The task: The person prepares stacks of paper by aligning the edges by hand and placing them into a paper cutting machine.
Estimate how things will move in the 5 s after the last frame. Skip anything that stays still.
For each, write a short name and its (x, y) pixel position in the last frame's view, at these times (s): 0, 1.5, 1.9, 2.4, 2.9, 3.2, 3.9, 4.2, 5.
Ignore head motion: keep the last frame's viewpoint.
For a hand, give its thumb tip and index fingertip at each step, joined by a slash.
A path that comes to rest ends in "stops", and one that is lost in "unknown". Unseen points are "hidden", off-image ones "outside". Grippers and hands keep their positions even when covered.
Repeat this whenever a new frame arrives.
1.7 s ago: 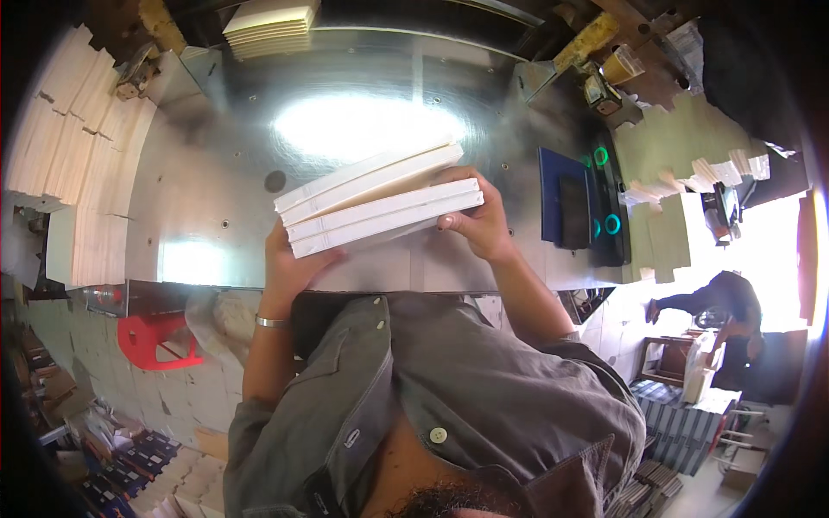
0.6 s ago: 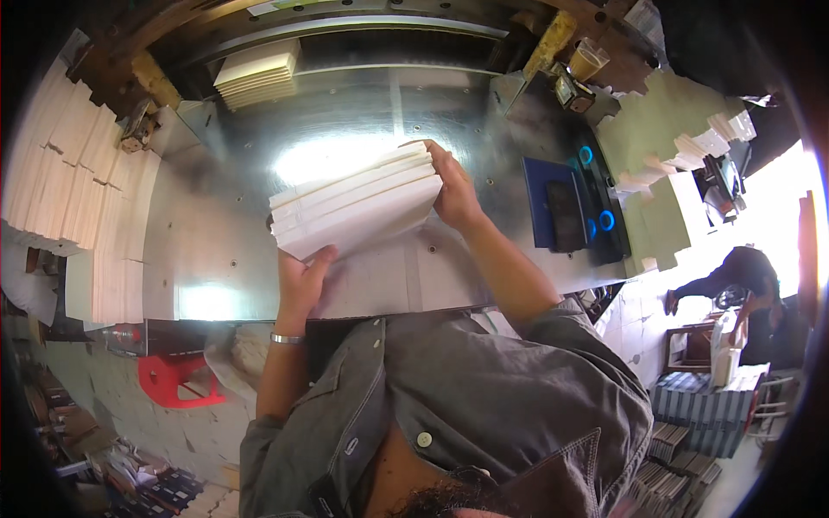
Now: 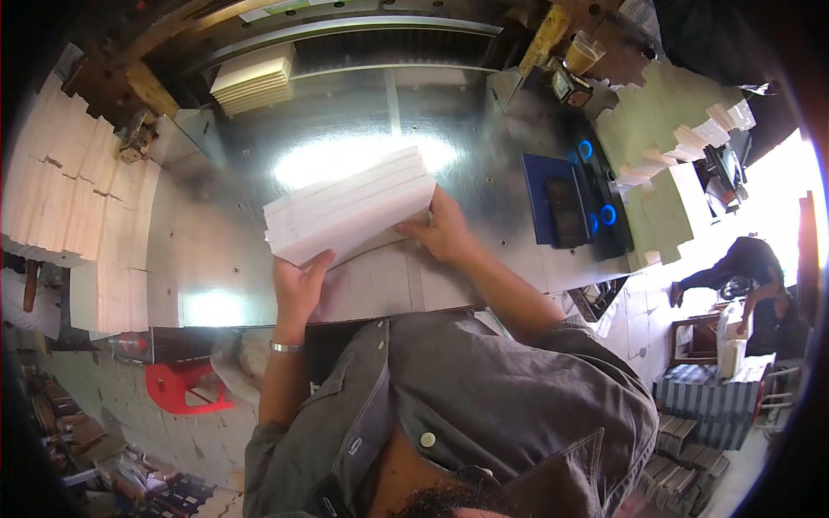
stack of white paper book blocks: (350, 207) (374, 215) (370, 218) (374, 218) (410, 195) (394, 194) (383, 217) (384, 221) (390, 209)
left hand: (329, 252)/(308, 228) (340, 261)/(321, 228) (340, 263)/(326, 238) (341, 267)/(326, 238) (391, 260)/(187, 238) (376, 260)/(221, 191) (347, 264)/(320, 231) (347, 271)/(324, 245) (350, 254)/(306, 222)
right hand: (399, 227)/(409, 173) (411, 246)/(411, 215) (408, 249)/(408, 216) (408, 253)/(409, 219) (415, 245)/(415, 215) (422, 243)/(425, 209) (418, 246)/(422, 215) (422, 248)/(429, 228) (440, 227)/(440, 206)

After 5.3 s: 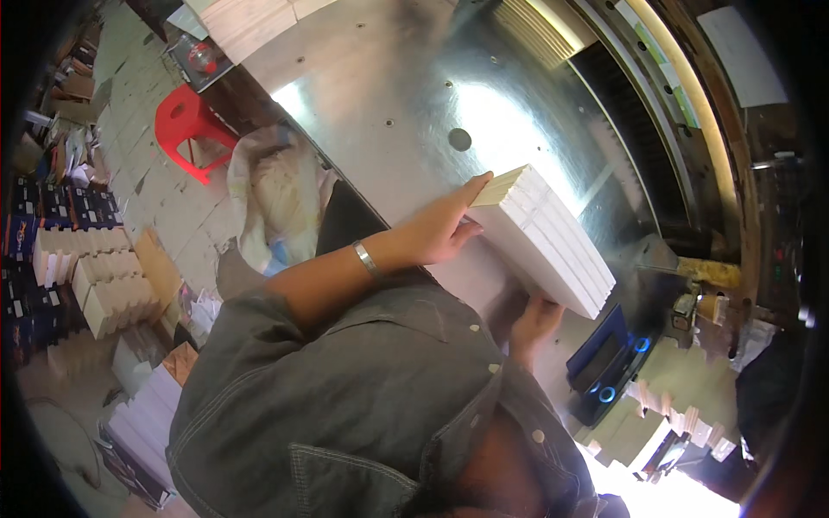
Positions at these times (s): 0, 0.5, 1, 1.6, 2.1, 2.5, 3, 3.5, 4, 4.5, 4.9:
stack of white paper book blocks: (544, 240) (545, 233) (589, 192) (616, 121) (606, 100) stops
left hand: (482, 229)/(491, 173) (482, 218)/(493, 188) (564, 169)/(555, 118) (607, 98)/(564, 65) (629, 96)/(584, 86) (629, 99)/(582, 82) (628, 95)/(584, 84) (629, 96)/(584, 83) (618, 100)/(588, 88) (618, 94)/(582, 84) (621, 101)/(583, 83)
right hand: (540, 289)/(553, 279) (538, 289)/(556, 277) (596, 243)/(592, 241) (636, 160)/(627, 165) (637, 129)/(631, 134) (636, 130)/(629, 136) (636, 129)/(628, 136) (638, 129)/(630, 135) (605, 127)/(622, 130) stops

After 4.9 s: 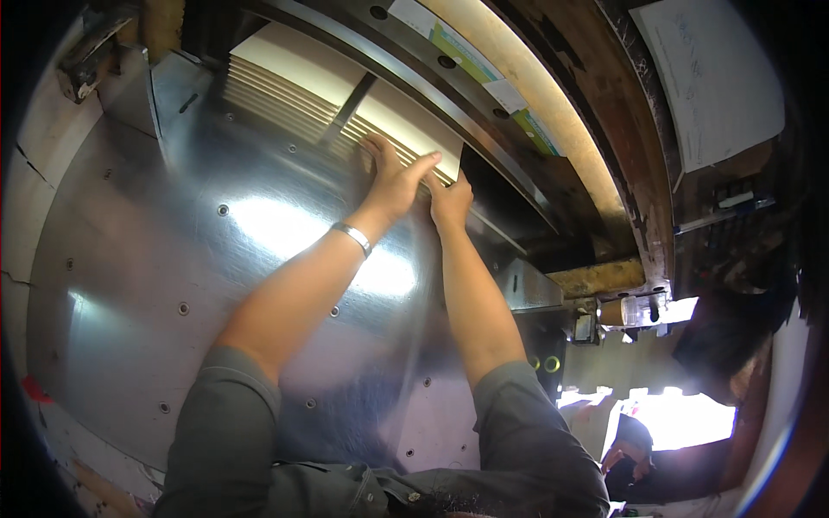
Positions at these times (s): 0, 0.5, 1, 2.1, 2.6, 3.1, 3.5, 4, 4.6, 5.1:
stack of white paper book blocks: hidden hidden hidden (606, 433) (606, 433) (602, 428) (599, 422) (608, 465) (480, 477) (380, 429)
left hand: (433, 148)/(372, 133) (440, 159)/(382, 142) (430, 157)/(379, 138) (270, 392)/(257, 332) (247, 368)/(230, 315) (248, 371)/(237, 323) (257, 388)/(239, 341) (245, 373)/(231, 325) (387, 486)/(383, 424) (315, 459)/(294, 400)
right hand: (423, 168)/(442, 164) (419, 169)/(451, 159) (367, 299)/(429, 238) (366, 328)/(403, 280) (512, 439)/(537, 394) (578, 405)/(608, 392) (589, 405)/(612, 397) (637, 474)/(649, 478) (549, 483)/(566, 429) (400, 450)/(427, 388)

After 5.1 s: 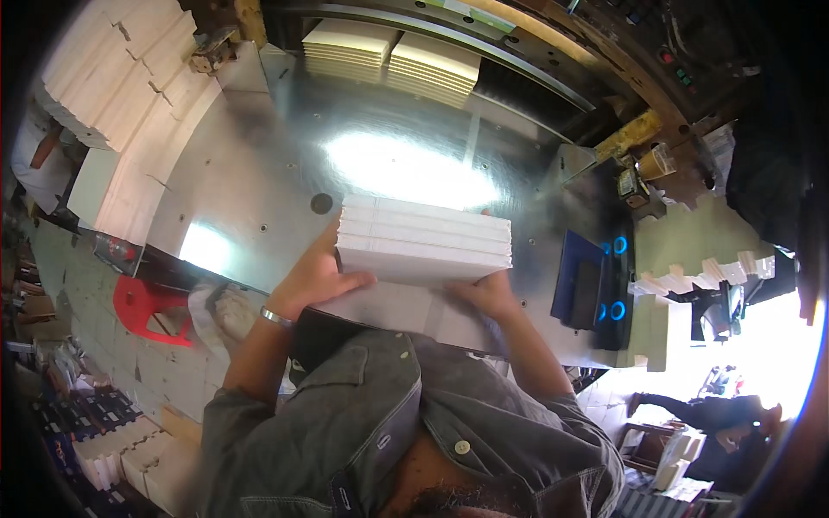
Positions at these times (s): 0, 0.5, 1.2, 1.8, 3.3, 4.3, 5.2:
left hand: (371, 273)/(358, 214) (376, 278)/(374, 243) (372, 264)/(353, 215) (373, 270)/(359, 229) (385, 263)/(366, 217) (376, 262)/(362, 222) (378, 275)/(375, 254)
right hand: (451, 282)/(474, 225) (448, 283)/(451, 253) (451, 283)/(459, 266) (457, 309)/(485, 282) (459, 278)/(496, 221) (447, 275)/(462, 249) (437, 285)/(444, 259)

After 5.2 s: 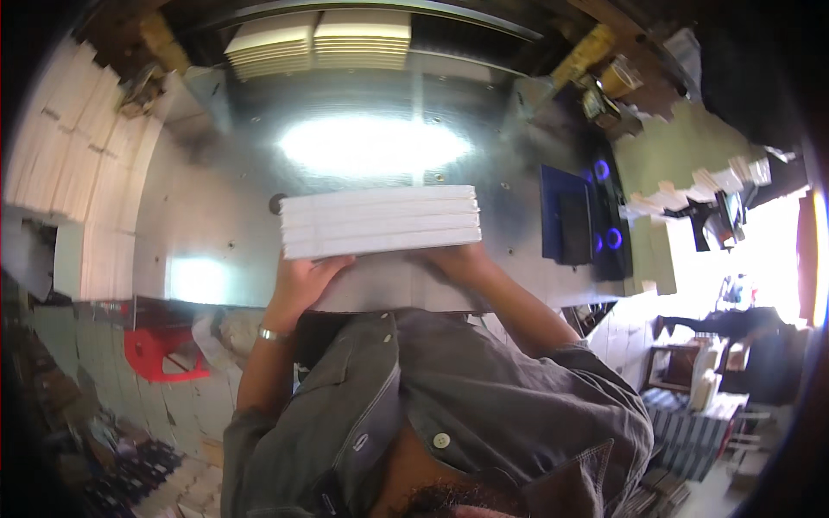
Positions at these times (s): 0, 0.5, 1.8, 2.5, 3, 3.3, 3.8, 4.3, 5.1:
left hand: (351, 260)/(343, 239) (344, 270)/(334, 251) (350, 267)/(332, 244) (356, 265)/(348, 242) (354, 275)/(348, 252) (332, 276)/(320, 244) (331, 270)/(325, 245) (332, 272)/(322, 245) (338, 274)/(327, 234)
right hand: (415, 254)/(415, 226) (410, 267)/(425, 213) (422, 261)/(431, 232) (420, 259)/(423, 232) (418, 267)/(422, 240) (430, 266)/(443, 231) (435, 259)/(444, 230) (434, 261)/(443, 233) (451, 265)/(455, 229)

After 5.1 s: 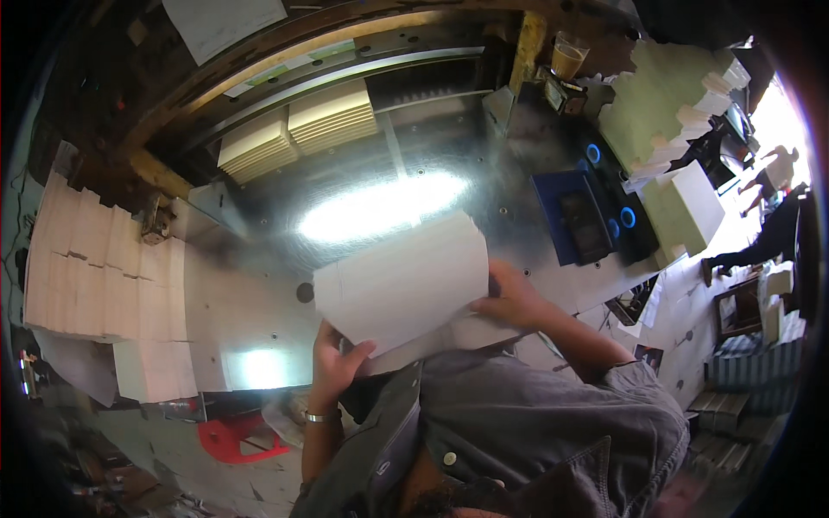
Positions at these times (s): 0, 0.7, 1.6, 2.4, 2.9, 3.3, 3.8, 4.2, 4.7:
stack of white paper book blocks: (403, 281) (467, 252) (457, 155) (424, 90) (416, 91) stops
left hand: (371, 342)/(353, 309) (421, 281)/(424, 276) (400, 235)/(364, 205) unknown
right hand: (473, 304)/(467, 270) (525, 258)/(514, 257) (476, 165)/(479, 170) (426, 81)/(435, 90) (431, 66)/(430, 91) (452, 67)/(437, 102) (451, 63)/(435, 99) (419, 88)/(433, 105) (396, 93)/(425, 97)

